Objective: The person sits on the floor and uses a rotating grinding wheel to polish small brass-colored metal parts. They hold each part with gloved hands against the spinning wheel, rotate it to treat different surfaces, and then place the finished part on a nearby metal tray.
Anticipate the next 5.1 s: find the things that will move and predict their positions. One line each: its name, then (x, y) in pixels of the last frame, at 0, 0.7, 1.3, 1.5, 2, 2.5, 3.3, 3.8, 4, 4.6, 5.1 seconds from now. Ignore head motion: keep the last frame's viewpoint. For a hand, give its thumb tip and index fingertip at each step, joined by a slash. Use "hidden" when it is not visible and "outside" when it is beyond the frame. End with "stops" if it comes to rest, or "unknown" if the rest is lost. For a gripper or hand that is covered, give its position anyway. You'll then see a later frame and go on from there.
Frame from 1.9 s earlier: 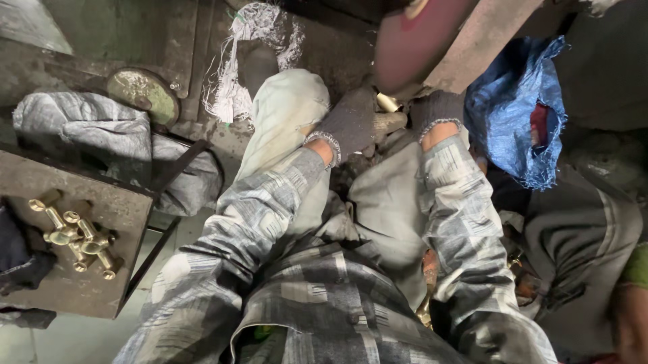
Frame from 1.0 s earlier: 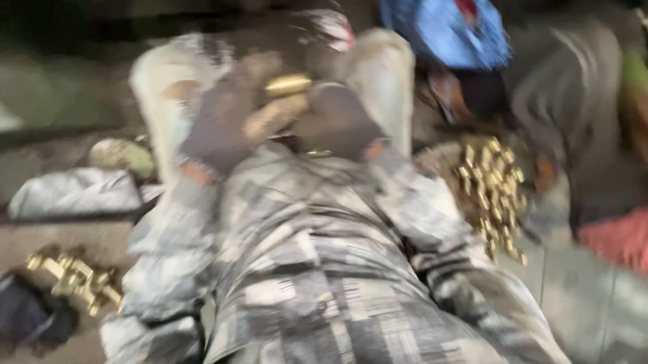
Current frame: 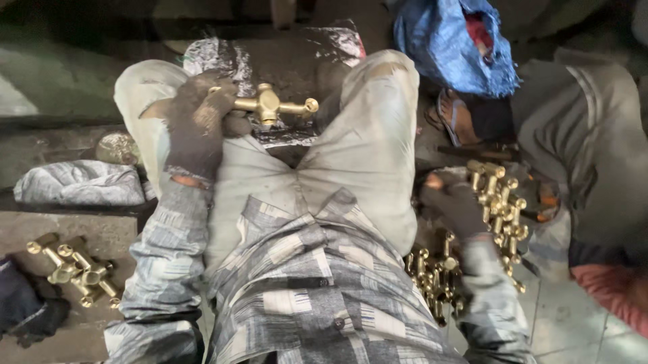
brass cross-shaped faucet body: (267, 104) (254, 66) (299, 84) (306, 77) (242, 88) (252, 97) (258, 66) (261, 74) (261, 73) (260, 68) (257, 68)
orange polishing compound bar: (434, 182) (275, 81) (271, 132) (284, 129) (407, 165) hidden hidden hidden hidden hidden hidden
left hand: (227, 97)/(228, 85) (217, 60)/(220, 56) (291, 92)/(280, 67) (294, 92)/(283, 62) (212, 92)/(207, 78) (196, 92)/(208, 84) (223, 53)/(222, 54) (223, 49)/(223, 53) (226, 52)/(228, 56) (222, 44)/(225, 45) (214, 42)/(222, 47)
right hand: (426, 192)/(427, 188) (283, 92)/(305, 92) (292, 109)/(312, 98) (305, 108)/(323, 100) (405, 175)/(421, 164) (375, 146)/(385, 123) (291, 72)/(302, 40) (294, 85)/(308, 66) (289, 85)/(304, 72) (286, 80)/(303, 68) (291, 82)/(303, 91)

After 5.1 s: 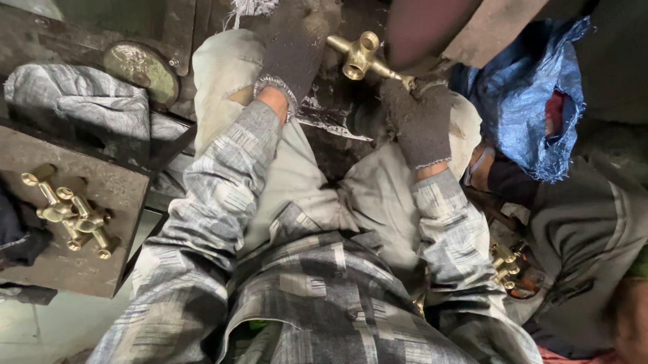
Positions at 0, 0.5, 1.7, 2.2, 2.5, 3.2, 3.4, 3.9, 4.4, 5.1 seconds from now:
brass cross-shaped faucet body: (361, 56) (362, 49) (374, 138) (369, 49) (365, 55) (375, 49) (373, 50) (366, 57) (365, 46) (376, 133)
left hand: (336, 9)/(337, 17) (334, 5)/(331, 8) (349, 126)/(352, 120) (346, 24)/(337, 24) (338, 27)/(335, 39) (345, 17)/(348, 19) (341, 14)/(343, 28) (327, 33)/(325, 13) (337, 22)/outside (354, 128)/(350, 111)
right hand: (387, 84)/(391, 96) (387, 85)/(389, 88) (406, 152)/(429, 115) (393, 71)/(423, 38) (389, 83)/(403, 73) (395, 80)/(403, 71) (392, 80)/(397, 72) (394, 91)/(398, 88) (393, 82)/(395, 83) (409, 152)/(436, 115)

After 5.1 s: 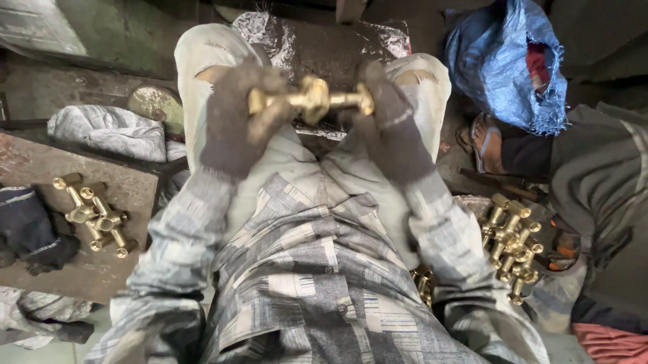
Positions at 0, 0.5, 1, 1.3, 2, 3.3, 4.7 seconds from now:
brass cross-shaped faucet body: (313, 100) (308, 45) (322, 58) (323, 60) (321, 50) (314, 46) (321, 42)
left hand: (286, 98)/(272, 80) (271, 35)/(264, 30) (282, 80)/(285, 43) (276, 65)/(272, 58) (270, 63)/(287, 28) (271, 43)/(281, 51) (283, 67)/(291, 59)
right hand: (360, 116)/(372, 71) (356, 55)/(360, 46) (375, 65)/(373, 60) (379, 77)/(378, 66) (377, 41)/(373, 45) (360, 62)/(363, 49) (369, 63)/(364, 43)

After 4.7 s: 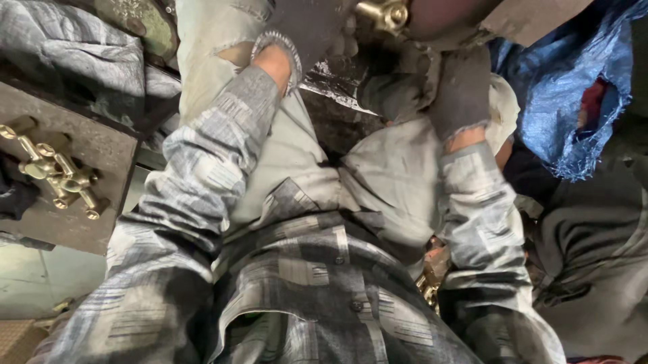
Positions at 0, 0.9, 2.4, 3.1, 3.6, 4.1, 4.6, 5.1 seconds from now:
brass cross-shaped faucet body: (391, 15) (389, 25) (394, 32) (385, 32) (384, 35) (390, 39) (392, 38) (386, 39)
left hand: (343, 32)/(352, 25) (346, 15)/(348, 19) (352, 23)/(358, 19) (352, 20)/(350, 27) (333, 11)/(344, 23) (340, 41)/(336, 44) (330, 37)/(354, 17) (352, 53)/(346, 36)
right hand: (432, 56)/(432, 32) (431, 70)/(444, 43) (445, 66)/(454, 43) (414, 83)/(424, 58) (426, 71)/(446, 46) (441, 85)/(438, 59) (447, 62)/(447, 46) (427, 87)/(434, 62)

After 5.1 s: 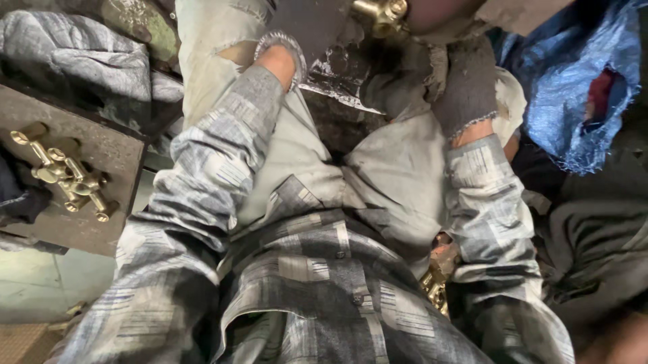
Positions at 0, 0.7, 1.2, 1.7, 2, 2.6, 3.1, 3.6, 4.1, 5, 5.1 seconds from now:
brass cross-shaped faucet body: (389, 13) (391, 14) (392, 19) (392, 44) (375, 145) (440, 172) (416, 196) (438, 110) (449, 79) stops
left hand: (353, 29)/(346, 11) outside/(339, 6) (336, 42)/(334, 31) (352, 25)/(347, 43) (346, 162)/(343, 142) (386, 215)/(392, 201) (403, 143)/(400, 135) (400, 104)/(394, 83) (401, 72)/(393, 41) (410, 70)/(394, 60) (412, 68)/(395, 55)
right hand: (432, 66)/(440, 38) (437, 44)/(455, 20) (442, 55)/(447, 39) (440, 71)/(437, 50) (429, 146)/(430, 116) (405, 179)/(397, 180) (417, 227)/(414, 196) (480, 125)/(490, 110) (470, 90)/(497, 69) (479, 101)/(475, 84) (482, 90)/(472, 77)

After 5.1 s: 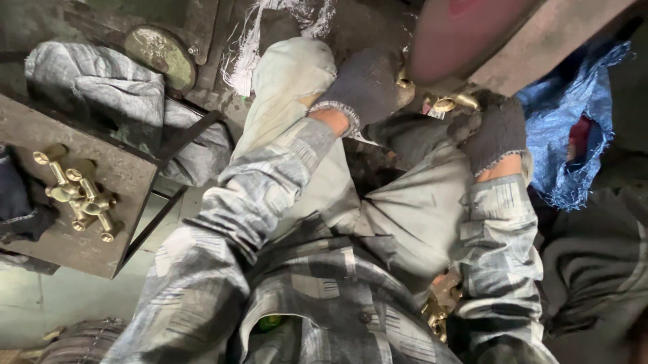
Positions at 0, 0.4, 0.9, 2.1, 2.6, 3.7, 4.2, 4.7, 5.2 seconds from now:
brass cross-shaped faucet body: (441, 100) (438, 139) (445, 168) (441, 106) (439, 106) (435, 168) (430, 179) (436, 100) (428, 85)
left hand: (411, 86)/(396, 74) (405, 119)/(413, 85) (415, 138)/(425, 106) (399, 94)/(396, 71) (405, 85)/(395, 72) (411, 139)/(413, 116) (408, 145)/(419, 119) (397, 91)/(395, 69) (396, 71)/(387, 60)
right hand: (469, 110)/(461, 99) (479, 166)/(476, 151) (495, 199)/(501, 176) (453, 125)/(481, 109) (484, 105)/(468, 104) (454, 212)/(437, 196) (435, 223)/(445, 200) (460, 118)/(475, 104) (453, 96)/(465, 82)

